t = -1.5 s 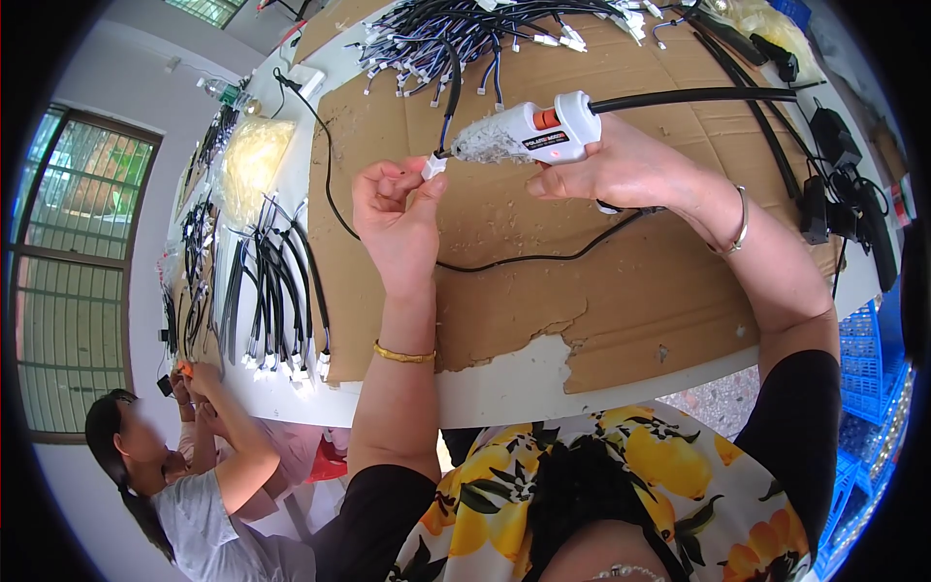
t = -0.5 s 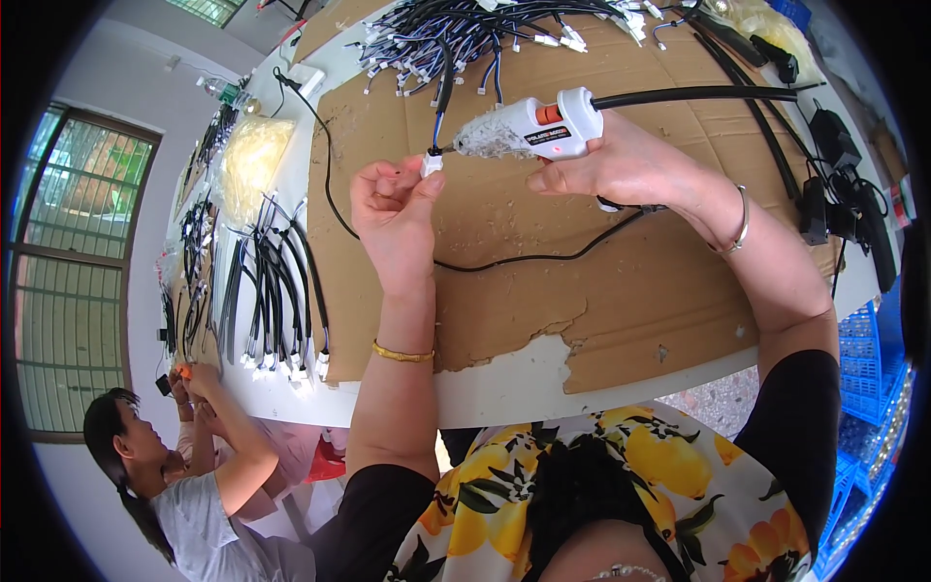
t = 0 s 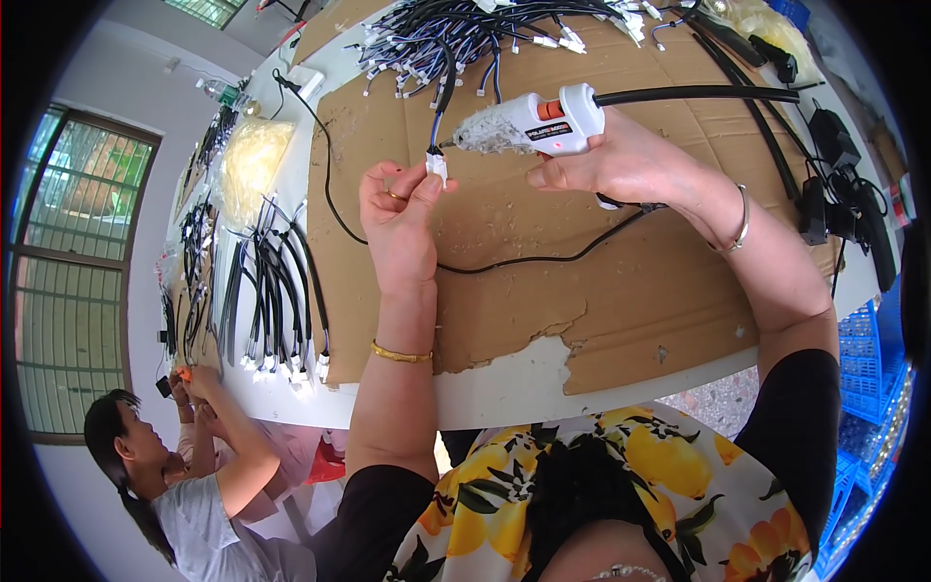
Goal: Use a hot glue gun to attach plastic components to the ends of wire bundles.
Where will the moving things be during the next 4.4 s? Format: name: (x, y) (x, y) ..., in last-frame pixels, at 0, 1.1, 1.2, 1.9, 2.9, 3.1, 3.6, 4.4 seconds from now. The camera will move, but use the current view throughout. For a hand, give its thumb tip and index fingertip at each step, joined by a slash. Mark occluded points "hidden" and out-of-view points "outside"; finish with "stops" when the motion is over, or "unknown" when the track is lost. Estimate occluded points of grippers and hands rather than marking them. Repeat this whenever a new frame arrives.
white hot glue gun: (535, 124) (532, 131) (532, 131) (531, 134) (540, 127) (537, 130) (533, 134) (531, 157)
right hand: (538, 178)/(527, 154) (539, 187)/(535, 167) (538, 187)/(538, 168) (540, 188)/(542, 167) (542, 187)/(558, 171) (546, 190)/(548, 167) (545, 191)/(552, 173) (547, 195)/(556, 174)

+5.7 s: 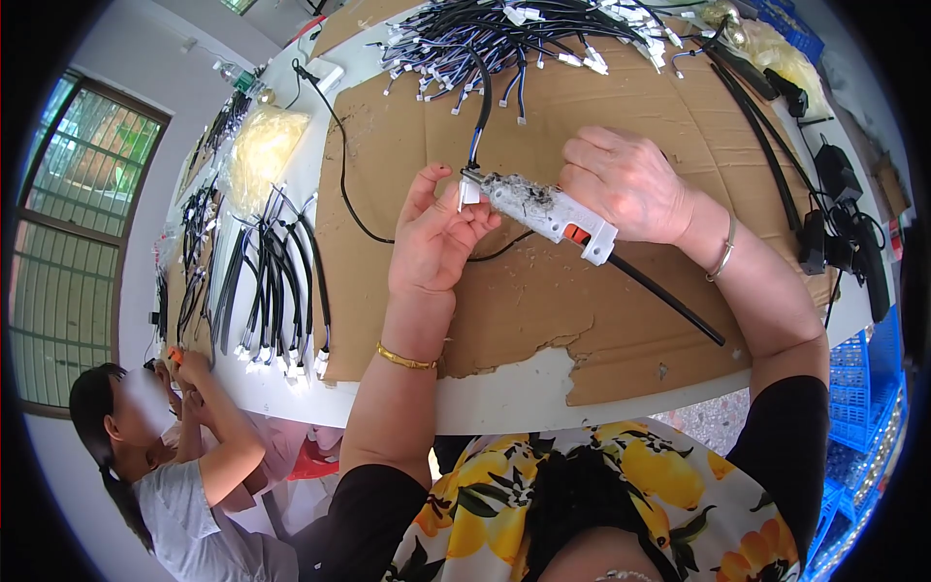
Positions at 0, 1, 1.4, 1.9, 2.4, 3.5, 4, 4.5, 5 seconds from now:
white hot glue gun: (547, 212) (550, 206) (551, 204) (555, 169) (553, 175) (560, 168) (558, 167) (572, 149) (587, 140)
left hand: (452, 186)/(448, 167) (449, 186)/(447, 167) (444, 186)/(441, 165) (450, 186)/(437, 165) (461, 189)/(438, 166) (462, 182)/(429, 167) (459, 181)/(428, 166) (455, 180)/(425, 170) (428, 177)/(403, 183)

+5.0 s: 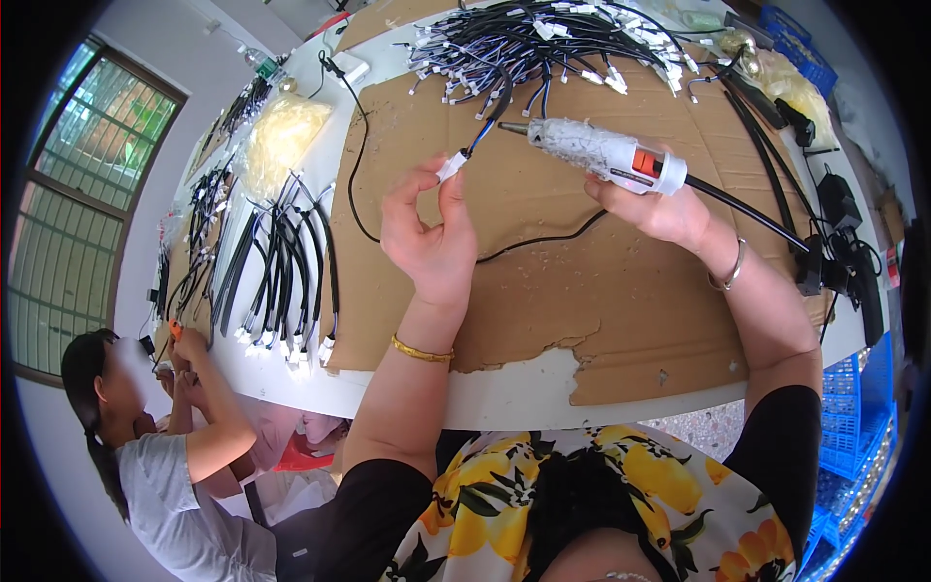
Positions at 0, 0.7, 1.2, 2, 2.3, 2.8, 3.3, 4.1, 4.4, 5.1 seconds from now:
white hot glue gun: (607, 153) (587, 178) (590, 171) (619, 137) (605, 147) (593, 163) (584, 173) (573, 174) (612, 119) (627, 102)
black wire bundle with white connector: (499, 109) (519, 116) (520, 127) (334, 233) (283, 272) (290, 294) (286, 292) hidden hidden hidden
left hand: (455, 174)/(431, 176) (455, 182)/(431, 191) (458, 177)/(444, 185) (195, 168)/(178, 183) (287, 313)/(266, 319) (301, 349)/(285, 345) (293, 343)/(276, 321) (359, 275)/(354, 268) (440, 224)/(443, 214) (459, 233)/(461, 234)
right hand: (594, 197)/(598, 181) (588, 222)/(587, 218) (587, 214)/(576, 192) (607, 182)/(611, 173) (594, 196)/(596, 181) (585, 214)/(585, 196) (577, 216)/(582, 205) (571, 218)/(572, 200) (595, 159)/(588, 153) (623, 132)/(600, 142)

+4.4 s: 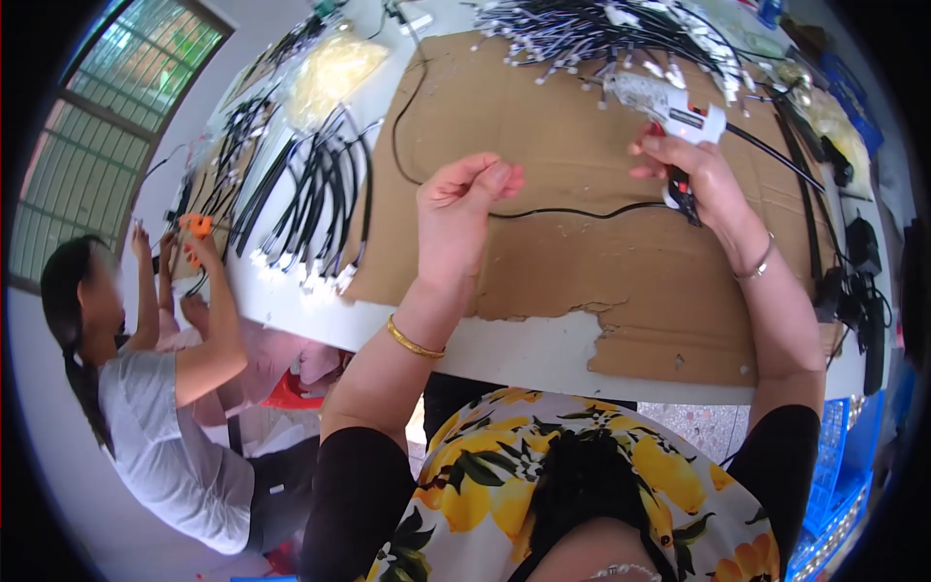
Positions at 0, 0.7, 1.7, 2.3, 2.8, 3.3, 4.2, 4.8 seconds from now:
white hot glue gun: (669, 108) (685, 96) (620, 164) (624, 171) (620, 177) (613, 185) (597, 187) (606, 154)
left hand: (491, 169)/(495, 160) (508, 181)/(509, 183) (494, 181)/(499, 174) (495, 177)/(503, 168) (506, 178)/(511, 170) (506, 184)/(510, 176) (577, 201)/(584, 201) (602, 164)/(608, 159)
right hand: (649, 140)/(641, 135) (678, 121)/(654, 127) (617, 200)/(619, 180) (621, 206)/(618, 189) (618, 210)/(618, 190) (619, 202)/(620, 182) (600, 206)/(597, 171) (620, 166)/(625, 132)

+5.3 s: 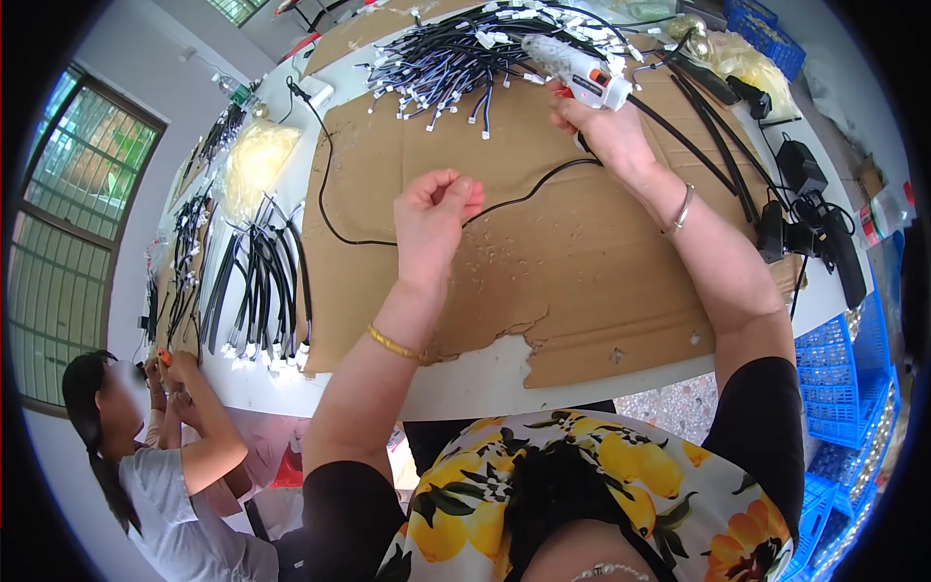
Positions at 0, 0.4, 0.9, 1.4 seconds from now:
white hot glue gun: (577, 71) (591, 62) (606, 54) (612, 52)
black wire bundle with white connector: hidden hidden (521, 73) (335, 22)
left hand: (462, 176)/(467, 174) (453, 103)/(454, 91) (502, 58)/(511, 55) outside
right hand: (556, 103)/(552, 94) (565, 91)/(560, 83) (580, 74)/(569, 71) (582, 76)/(569, 69)

